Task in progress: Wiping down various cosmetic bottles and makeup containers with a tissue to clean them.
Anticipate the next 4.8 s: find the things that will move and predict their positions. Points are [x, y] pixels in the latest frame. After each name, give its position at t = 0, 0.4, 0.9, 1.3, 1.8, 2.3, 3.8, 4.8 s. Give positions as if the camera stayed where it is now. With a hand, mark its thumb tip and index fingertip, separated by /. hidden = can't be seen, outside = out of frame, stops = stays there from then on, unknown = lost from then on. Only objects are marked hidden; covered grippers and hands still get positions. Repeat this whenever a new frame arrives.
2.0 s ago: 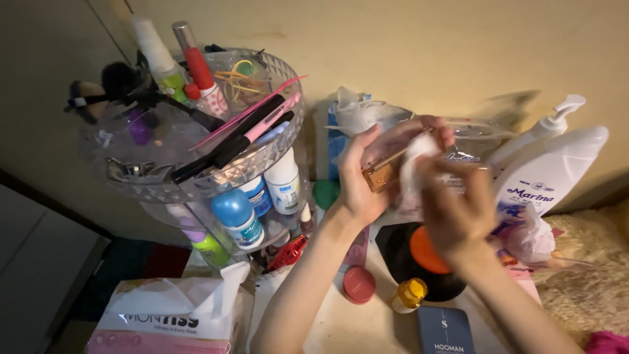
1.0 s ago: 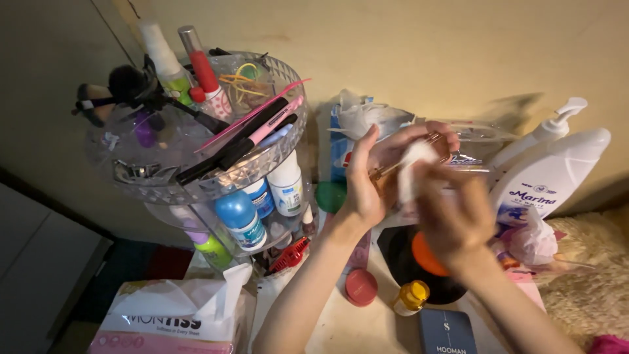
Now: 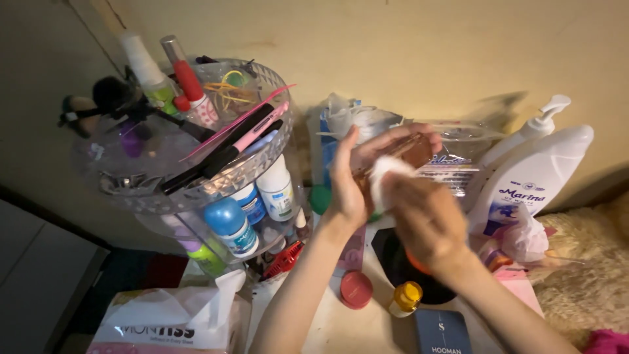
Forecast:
brown eyeshadow palette with clear lid: [396, 164] [396, 161] [410, 162] [398, 175] [397, 170] [416, 174] [418, 163] [396, 167]
white tissue: [386, 177] [373, 190] [384, 192] [422, 160] [416, 165] [442, 151] [410, 188] [432, 154]
left hand: [350, 127]/[424, 137] [351, 126]/[423, 130] [364, 130]/[436, 136] [372, 134]/[433, 135] [362, 129]/[429, 129] [383, 154]/[429, 132] [404, 175]/[431, 123] [356, 132]/[427, 119]
right hand: [394, 205]/[389, 188] [391, 207]/[383, 190] [397, 212]/[394, 193] [436, 178]/[435, 159] [428, 183]/[427, 165] [446, 168]/[447, 150] [412, 195]/[411, 186] [422, 182]/[422, 168]

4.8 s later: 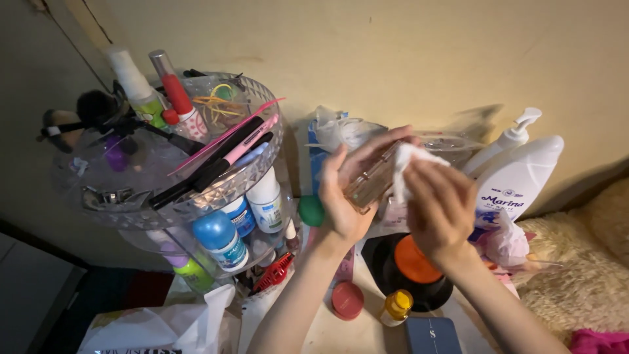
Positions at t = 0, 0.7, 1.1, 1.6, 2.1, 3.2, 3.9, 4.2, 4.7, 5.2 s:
brown eyeshadow palette with clear lid: [376, 178] [389, 170] [389, 169] [384, 170] [375, 183] [385, 169] [384, 196] [389, 190] [389, 178] [377, 186]
white tissue: [410, 164] [386, 187] [384, 187] [391, 177] [417, 162] [378, 188] [421, 172] [421, 169] [397, 187] [410, 173]
left hand: [338, 144]/[404, 132] [336, 136]/[414, 145] [333, 136]/[410, 142] [334, 136]/[412, 140] [332, 139]/[403, 141] [325, 135]/[405, 138] [352, 147]/[414, 145] [354, 147]/[423, 140] [341, 143]/[412, 143] [336, 139]/[408, 146]
right hand: [402, 191]/[401, 178] [383, 207]/[370, 194] [384, 208]/[371, 196] [386, 201]/[379, 191] [400, 193]/[392, 173] [383, 214]/[370, 191] [392, 195]/[398, 188] [403, 192]/[412, 189] [386, 218]/[377, 206] [400, 206]/[385, 193]

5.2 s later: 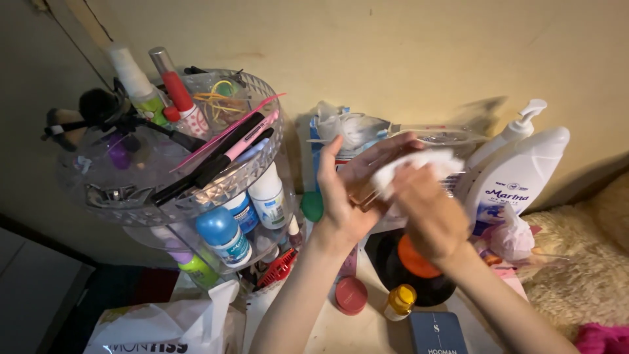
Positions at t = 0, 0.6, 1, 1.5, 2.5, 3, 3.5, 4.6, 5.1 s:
brown eyeshadow palette with clear lid: [378, 182] [380, 184] [382, 182] [372, 178] [385, 174] [423, 160] [397, 173] [381, 176] [380, 177]
white tissue: [413, 168] [425, 161] [426, 155] [409, 172] [404, 179] [446, 144] [405, 208] [409, 173] [419, 160]
left hand: [337, 134]/[410, 140] [337, 134]/[412, 138] [337, 132]/[412, 138] [322, 143]/[401, 139] [334, 141]/[406, 126] [396, 157]/[408, 128] [369, 161]/[417, 130] [323, 143]/[401, 128] [326, 148]/[402, 127]
right hand: [402, 202]/[387, 189] [410, 183]/[410, 171] [410, 184]/[410, 173] [402, 192]/[395, 181] [387, 201]/[383, 188] [440, 169]/[452, 151] [426, 172]/[412, 164] [409, 209]/[403, 179] [421, 181]/[413, 168]

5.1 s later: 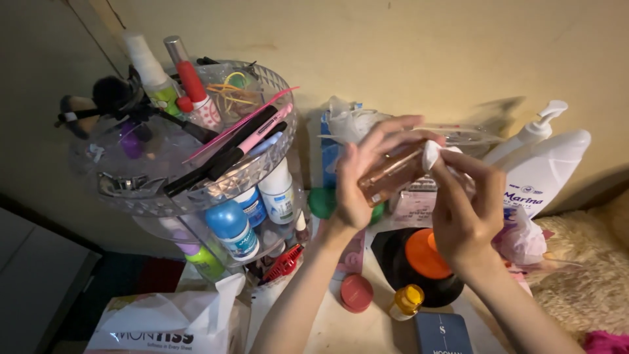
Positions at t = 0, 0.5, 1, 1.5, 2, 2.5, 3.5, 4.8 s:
brown eyeshadow palette with clear lid: [396, 173] [398, 177] [403, 179] [423, 175] [426, 171] [399, 173] stops
white tissue: [435, 157] [433, 157] [405, 179] [429, 190] [405, 197] [427, 167] [394, 194] [402, 190]
left hand: [342, 141]/[420, 122] [349, 143]/[426, 127] [418, 215]/[423, 129] [409, 159]/[439, 137] [373, 141]/[440, 143] [346, 130]/[418, 132] [341, 126]/[424, 136] [338, 126]/[421, 136]
right hand: [436, 179]/[429, 165] [432, 179]/[429, 164] [414, 186]/[416, 166] [414, 186]/[433, 180] [410, 197]/[413, 188] [434, 190]/[431, 171] [402, 208]/[392, 197] [406, 212]/[395, 199]

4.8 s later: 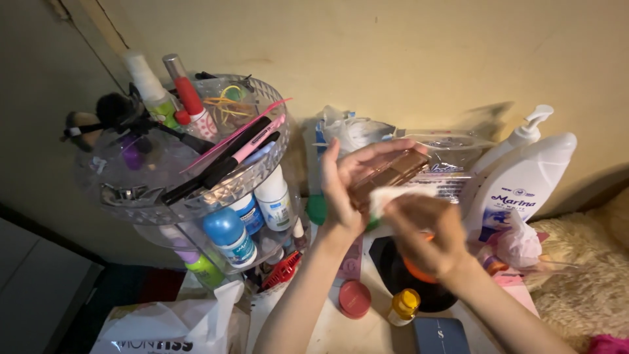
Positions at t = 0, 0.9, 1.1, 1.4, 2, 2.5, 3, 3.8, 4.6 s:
brown eyeshadow palette with clear lid: [392, 177] [387, 176] [380, 169] [378, 183] [391, 178] [397, 178] [375, 180] [400, 170] [401, 179]
white tissue: [395, 198] [406, 185] [377, 201] [416, 177] [388, 198] [397, 199] [389, 181] [415, 200] [429, 197]
left hand: [331, 137]/[411, 146] [343, 141]/[399, 132] [330, 136]/[388, 123] [349, 139]/[402, 129] [356, 140]/[406, 133] [349, 134]/[411, 136] [347, 136]/[391, 125] [368, 140]/[409, 135] [380, 154]/[434, 140]
right hand: [400, 220]/[388, 207] [420, 206]/[406, 178] [394, 222]/[380, 198] [417, 206]/[406, 179] [393, 218]/[386, 203] [387, 222]/[379, 206] [365, 227]/[372, 194] [450, 170]/[433, 157] [440, 169]/[446, 160]

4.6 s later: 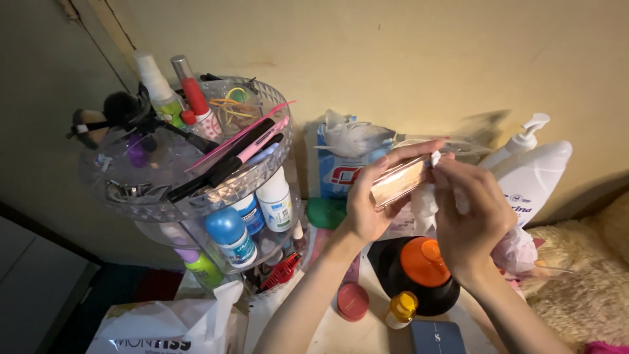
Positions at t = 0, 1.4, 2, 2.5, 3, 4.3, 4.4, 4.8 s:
brown eyeshadow palette with clear lid: [402, 181] [389, 182] [393, 171] [406, 175] [409, 189] [401, 178] [396, 181] [391, 172]
white tissue: [429, 200] [427, 167] [399, 196] [420, 188] [431, 203] [432, 215] [428, 218] [429, 223]
left hand: [382, 156]/[434, 144] [361, 154]/[412, 132] [329, 153]/[389, 119] [393, 211]/[382, 117] [434, 216]/[411, 136] [382, 165]/[422, 124] [377, 165]/[416, 126] [351, 140]/[412, 125]
right hand: [440, 172]/[445, 163] [427, 191]/[414, 172] [398, 223]/[378, 204] [418, 214]/[404, 200] [441, 174]/[416, 173] [434, 184]/[422, 196] [426, 190]/[418, 203] [420, 181]/[404, 191]

